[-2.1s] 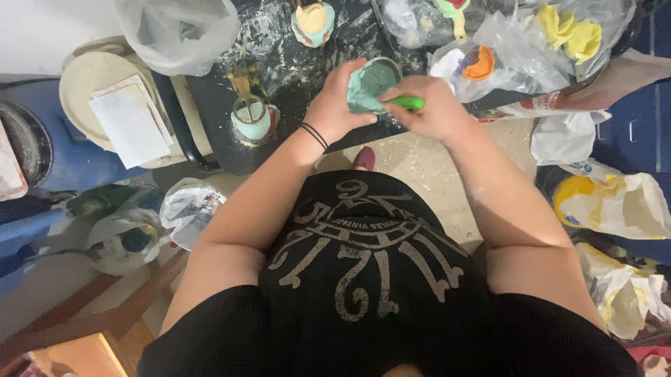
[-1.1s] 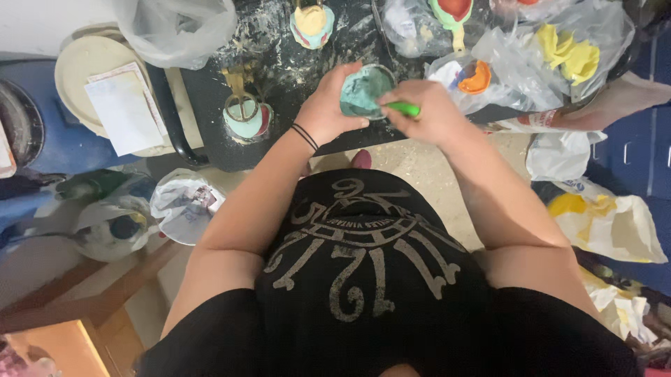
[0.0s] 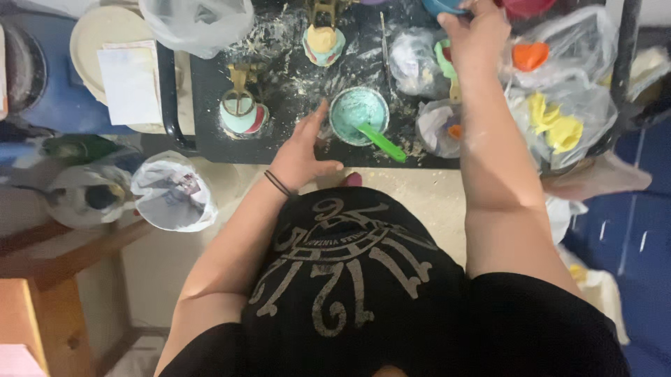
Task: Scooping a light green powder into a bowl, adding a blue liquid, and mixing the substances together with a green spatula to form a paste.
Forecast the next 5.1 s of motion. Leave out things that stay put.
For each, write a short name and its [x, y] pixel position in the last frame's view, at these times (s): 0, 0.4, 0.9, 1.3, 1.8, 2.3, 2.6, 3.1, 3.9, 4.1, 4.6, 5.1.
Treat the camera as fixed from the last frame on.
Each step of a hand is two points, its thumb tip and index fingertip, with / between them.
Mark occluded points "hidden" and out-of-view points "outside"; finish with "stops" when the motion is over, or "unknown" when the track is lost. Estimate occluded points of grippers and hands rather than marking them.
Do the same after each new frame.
green spatula: [381, 141] [381, 141] [381, 141] [381, 141] [381, 141] [381, 141] [381, 141] [381, 141] [375, 137] [369, 138] [375, 133] [371, 129]
blue plastic bowl: [448, 5] [433, 74] [415, 101] [408, 101] [409, 102] [439, 70] [450, 19] [441, 11] hidden hidden hidden hidden
left hand: [341, 167]/[324, 99] [334, 171]/[332, 112] [334, 177]/[334, 120] [334, 176]/[334, 120] [334, 176]/[334, 120] [336, 173]/[332, 116] [334, 168]/[324, 114] [341, 156]/[327, 94] [353, 153]/[357, 88] stops
right hand: [443, 14]/[456, 11] [422, 107]/[447, 102] [408, 145]/[427, 136] [403, 142]/[421, 137] [409, 141]/[422, 137] [432, 105]/[449, 107] [444, 26]/[462, 29] [453, 43]/[464, 12] [357, 140]/[354, 132] [350, 138]/[349, 136] [355, 135]/[353, 133] [350, 128]/[349, 132]

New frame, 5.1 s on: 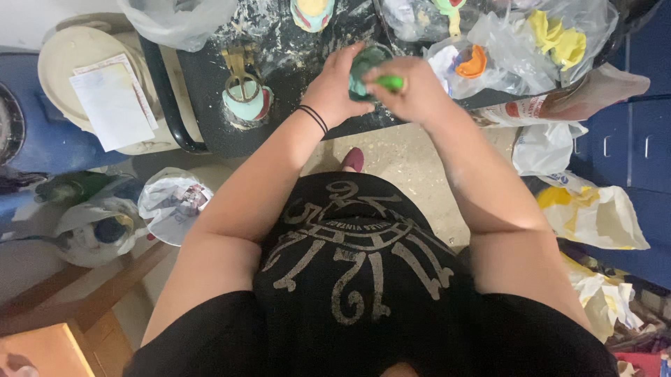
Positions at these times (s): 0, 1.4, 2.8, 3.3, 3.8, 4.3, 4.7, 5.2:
small bowl of turquoise paste: [368, 71] [370, 60] [357, 59] [389, 63] [394, 74] [403, 77] [400, 77] [396, 78]
green spatula: [386, 82] [412, 54] [374, 77] [401, 70] [422, 96] [431, 65] [412, 98] [422, 98]
left hand: [374, 109]/[362, 45] [373, 100]/[347, 30] [331, 42]/[340, 16] [361, 41]/[382, 35] [366, 53]/[388, 50] [373, 54]/[392, 52] [378, 52]/[395, 56] [373, 53]/[387, 57]
right hand: [368, 83]/[366, 87] [424, 45]/[418, 48] [368, 84]/[407, 98] [408, 71]/[432, 74] [431, 92]/[449, 98] [449, 86]/[465, 94] [445, 105]/[450, 109] [440, 94]/[453, 102]

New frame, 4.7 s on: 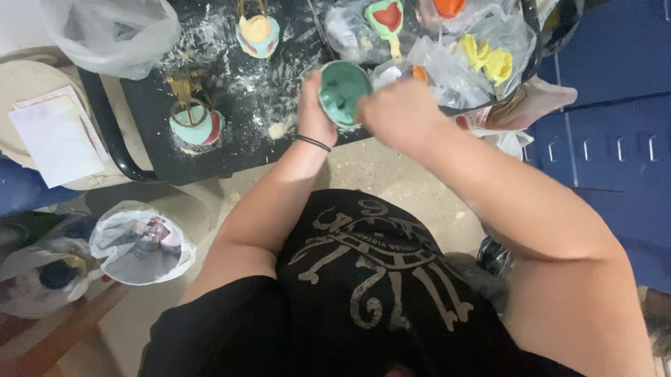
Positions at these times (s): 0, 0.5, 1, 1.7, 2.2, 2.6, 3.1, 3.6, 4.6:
small bowl of turquoise paste: [343, 94] [338, 95] [339, 95] [339, 96] [332, 90] [332, 92] [324, 79] [338, 87] [329, 97]
green spatula: [353, 113] [362, 112] [365, 99] [344, 113] [343, 112] [336, 82] [361, 95] [421, 110] [374, 79]
left hand: [317, 72]/[335, 75] [312, 73]/[327, 76] [309, 74]/[326, 78] [313, 72]/[331, 77] [303, 63]/[324, 70] [299, 63]/[317, 69] [291, 56]/[312, 60] [309, 67]/[336, 65] [323, 106]/[301, 88]
right hand: [383, 118]/[388, 120] [377, 108]/[389, 114] [388, 110]/[394, 113] [356, 105]/[380, 111] [350, 109]/[375, 121] [336, 91]/[368, 103] [369, 102]/[378, 93] [433, 120]/[427, 107] [386, 88]/[371, 94]

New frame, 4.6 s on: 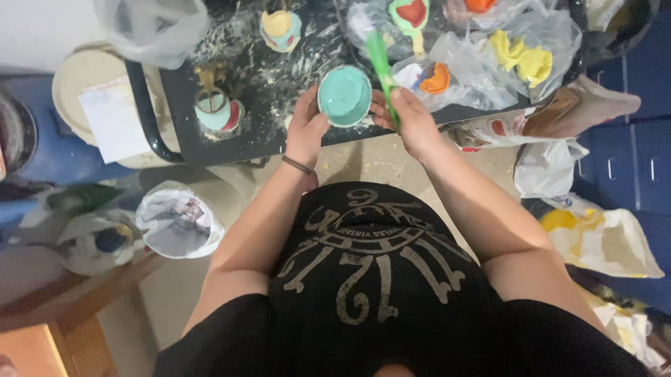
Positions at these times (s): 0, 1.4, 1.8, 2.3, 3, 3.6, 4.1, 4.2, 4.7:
green spatula: [385, 80] [538, 38] [530, 37] [370, 107] [371, 77] [392, 90] [373, 121] [377, 119] [382, 106]
green and red tulip-shaped mold: [410, 14] outside [462, 71] [322, 156] [253, 182] [299, 103] [303, 96] [300, 96] [329, 101]
left hand: [331, 103]/[315, 86] [437, 22]/outside [453, 87]/[491, 39] [324, 185]/[321, 175] [255, 204]/[261, 207] [299, 128]/[303, 125] [304, 120]/[310, 113] [299, 122]/[305, 114] [317, 126]/[324, 121]
right hand: [395, 89]/[382, 95] [514, 68]/[514, 75] [479, 74]/[496, 77] [348, 161]/[364, 148] [395, 100]/[395, 96] [414, 93]/[411, 85] [387, 118]/[381, 112] [395, 113]/[386, 111] [397, 120]/[399, 108]

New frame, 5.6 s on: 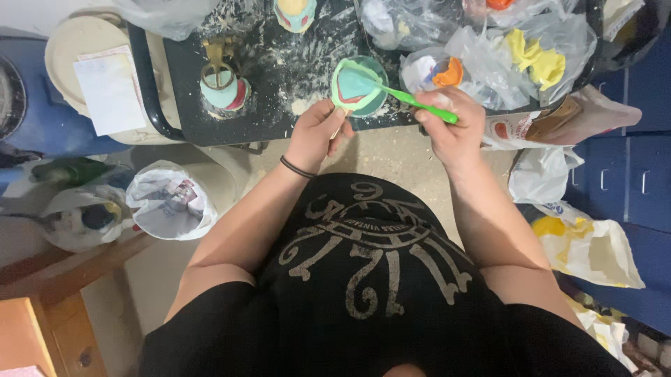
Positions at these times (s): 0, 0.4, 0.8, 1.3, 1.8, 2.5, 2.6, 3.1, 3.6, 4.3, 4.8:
green spatula: [407, 98] [409, 96] [384, 88] [391, 90] [392, 90] [391, 89] [394, 84] stops
green and red tulip-shaped mold: [355, 86] [351, 97] [349, 106] [357, 103] [356, 104] [353, 103] stops
left hand: [340, 110]/[347, 117] [334, 121]/[342, 124] [340, 127]/[344, 131] [345, 124]/[348, 135] [344, 124]/[348, 136] [340, 123]/[342, 135] [340, 124]/[342, 137] [339, 122]/[343, 134] stops
right hand: [418, 114]/[422, 99] [420, 105]/[423, 95] [394, 79]/[395, 90] [405, 81]/[404, 86] [406, 79]/[406, 85] [406, 76]/[405, 83] stops

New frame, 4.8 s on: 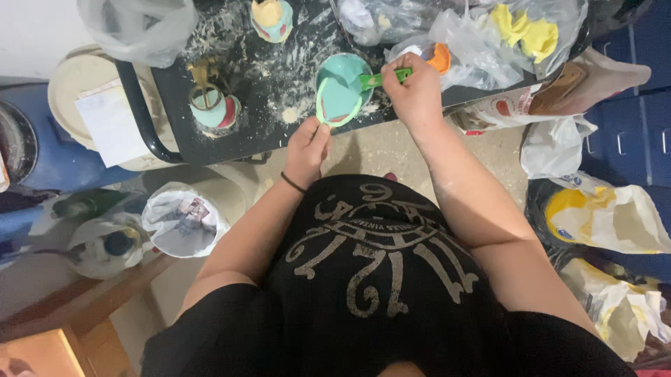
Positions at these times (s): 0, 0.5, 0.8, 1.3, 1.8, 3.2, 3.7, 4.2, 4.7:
green spatula: [375, 80] [378, 83] [378, 78] [378, 76] [377, 78] [378, 76] [386, 42] [395, 41] [400, 58]
green and red tulip-shaped mold: [338, 102] [337, 102] [336, 97] [332, 95] [336, 100] [335, 91] [331, 67] [335, 74] [319, 69]
left hand: [326, 124]/[330, 134] [326, 123]/[327, 138] [325, 123]/[328, 135] [323, 122]/[321, 137] [323, 122]/[327, 133] [320, 118]/[316, 132] [308, 80]/[314, 90] [312, 82]/[308, 96] [301, 90]/[302, 105]
right hand: [388, 67]/[390, 73] [388, 67]/[390, 74] [388, 68]/[390, 74] [388, 66]/[391, 74] [388, 66]/[391, 74] [385, 70]/[391, 73] [400, 26]/[408, 33] [407, 26]/[413, 33] [422, 47]/[434, 48]

